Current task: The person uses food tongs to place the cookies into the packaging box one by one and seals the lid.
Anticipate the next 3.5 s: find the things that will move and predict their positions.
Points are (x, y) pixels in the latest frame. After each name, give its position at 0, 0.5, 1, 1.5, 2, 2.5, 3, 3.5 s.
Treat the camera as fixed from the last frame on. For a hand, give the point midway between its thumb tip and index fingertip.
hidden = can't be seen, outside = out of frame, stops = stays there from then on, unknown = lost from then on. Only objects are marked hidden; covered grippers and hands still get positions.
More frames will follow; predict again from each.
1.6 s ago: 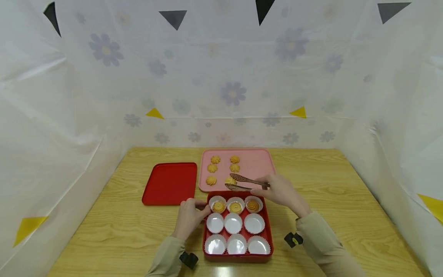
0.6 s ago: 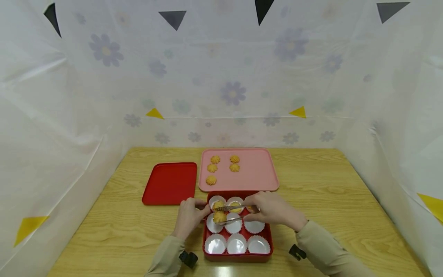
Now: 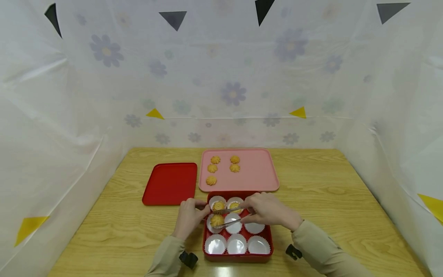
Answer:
metal food tongs: (234, 215) (233, 215) (233, 215) (236, 214) (255, 176) (253, 170) (251, 168) (248, 167)
right hand: (242, 218) (240, 217) (240, 218) (243, 214) (261, 182) (256, 176) (253, 171) (251, 170)

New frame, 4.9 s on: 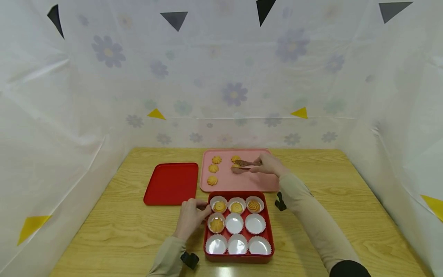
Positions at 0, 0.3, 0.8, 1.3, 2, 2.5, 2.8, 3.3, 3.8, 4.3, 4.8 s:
metal food tongs: (249, 167) (250, 168) (255, 172) (258, 177) (262, 194) (259, 207) (256, 213) (253, 217) stops
golden swirl cookie: (235, 166) (236, 166) (240, 169) (241, 174) (241, 190) (238, 207) (236, 214) (235, 220) (235, 222) (234, 222) (234, 226)
right hand: (253, 171) (254, 173) (259, 177) (262, 182) (267, 199) (264, 210) (262, 214) (261, 220) stops

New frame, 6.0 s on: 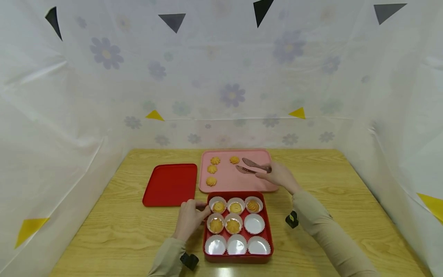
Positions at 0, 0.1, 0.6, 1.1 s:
metal food tongs: (255, 168) (254, 166) (251, 162) (247, 160)
right hand: (259, 174) (259, 173) (254, 168) (251, 165)

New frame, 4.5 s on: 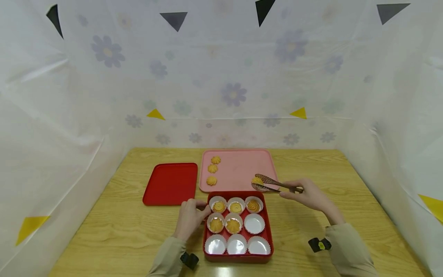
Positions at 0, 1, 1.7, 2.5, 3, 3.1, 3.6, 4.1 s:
metal food tongs: (276, 186) (274, 211) (270, 216) (267, 218) (268, 214) (267, 213) (266, 207) (256, 193)
golden swirl cookie: (258, 182) (255, 211) (254, 220) (252, 222) (252, 227) stops
right hand: (282, 190) (281, 212) (277, 217) (274, 218) (275, 215) (274, 214) (271, 209) (262, 198)

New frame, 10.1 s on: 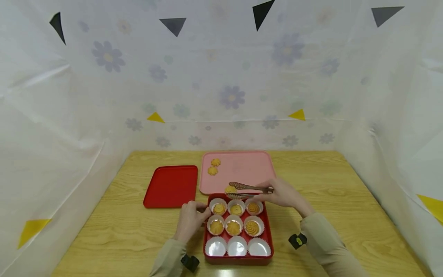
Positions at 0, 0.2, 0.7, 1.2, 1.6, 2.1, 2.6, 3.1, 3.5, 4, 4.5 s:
metal food tongs: (250, 192) (253, 200) (241, 226) (235, 234) (234, 235) (233, 237) (235, 233) (236, 228) (239, 211) (238, 177) (229, 170)
golden swirl cookie: (230, 191) (233, 200) (223, 230) (218, 240) (217, 243) (217, 248) stops
right hand: (256, 198) (258, 205) (250, 227) (243, 233) (241, 236) (241, 237) (244, 232) (244, 228) (247, 212) (243, 182) (234, 175)

